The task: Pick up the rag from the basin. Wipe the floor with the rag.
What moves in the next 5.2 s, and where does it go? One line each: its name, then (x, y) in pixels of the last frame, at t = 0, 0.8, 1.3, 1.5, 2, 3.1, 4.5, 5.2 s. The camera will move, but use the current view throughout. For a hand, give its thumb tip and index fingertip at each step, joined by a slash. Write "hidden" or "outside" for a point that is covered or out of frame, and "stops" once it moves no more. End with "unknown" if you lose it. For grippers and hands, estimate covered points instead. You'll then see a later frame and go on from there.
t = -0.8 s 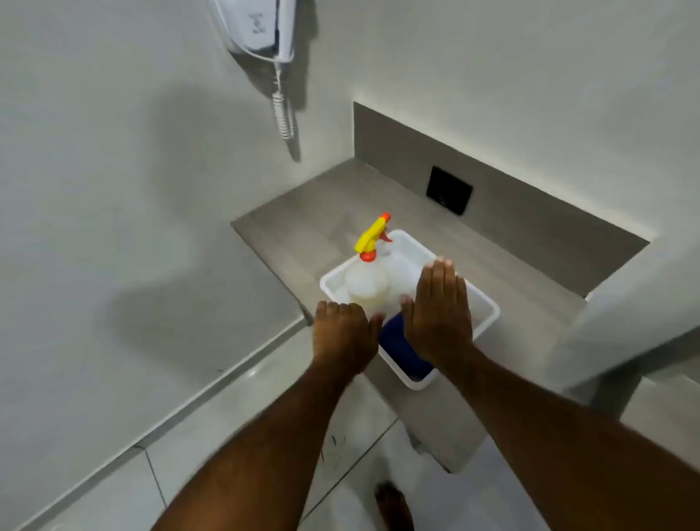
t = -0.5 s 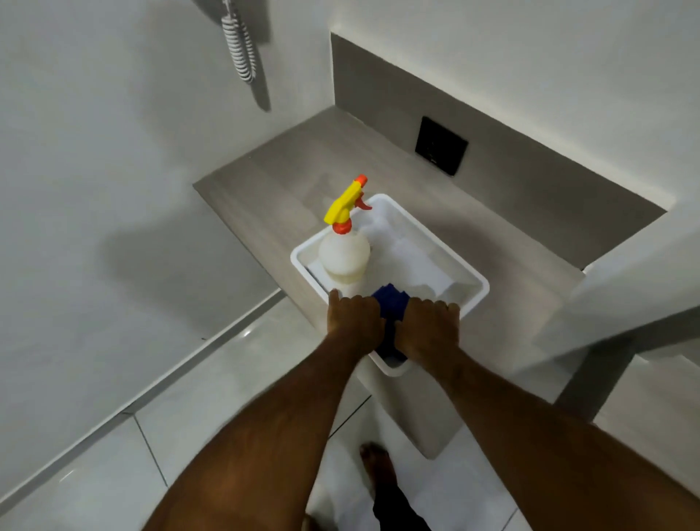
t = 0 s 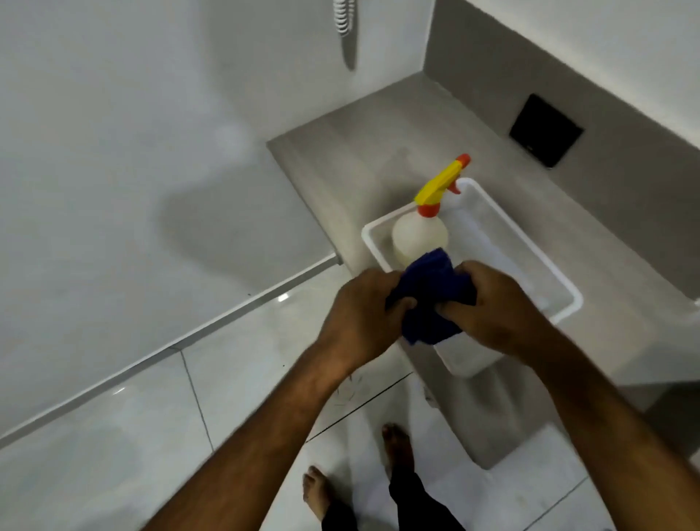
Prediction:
blue rag: (431, 296) (351, 390) (326, 379) (334, 408) (353, 375) (305, 360) (302, 357) (293, 386)
left hand: (409, 299)/(409, 292) (308, 427)/(289, 394) (307, 430)/(277, 394) (306, 429)/(276, 394) (307, 430)/(276, 395) (295, 419)/(261, 391) (296, 423)/(270, 385) (296, 421)/(272, 387)
right hand: (435, 308)/(442, 291) (357, 390)/(359, 382) (321, 396)/(316, 378) (344, 411)/(326, 411) (348, 384)/(347, 368) (302, 371)/(297, 356) (299, 369)/(295, 355) (296, 398)/(284, 387)

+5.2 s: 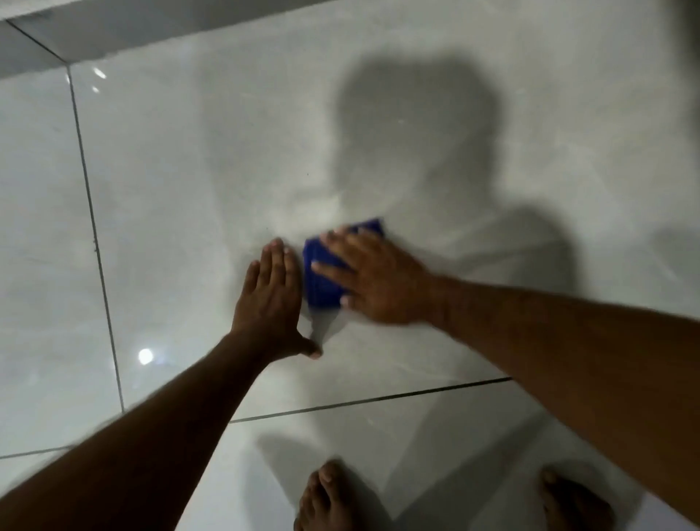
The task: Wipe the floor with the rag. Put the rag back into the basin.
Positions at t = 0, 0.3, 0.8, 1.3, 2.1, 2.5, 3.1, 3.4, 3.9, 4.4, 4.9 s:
blue rag: (341, 264) (369, 285) (399, 313) (447, 328) (561, 354) (346, 373) (383, 340) (551, 300) (440, 359) hidden hidden
left hand: (328, 354)/(285, 244) (326, 355)/(284, 243) (327, 352)/(285, 239) (355, 396)/(327, 284) (337, 403)/(321, 293) (269, 382)/(314, 287) (341, 414)/(318, 290) (344, 408)/(308, 298) (428, 367)/(405, 352) unknown
right hand: (342, 295)/(319, 258) (348, 316)/(349, 265) (380, 344)/(379, 293) (437, 359)/(424, 314) (522, 351)/(565, 330) (350, 404)/(323, 371) (383, 379)/(355, 340) (526, 317)/(556, 288) (495, 327)/(457, 326) unknown

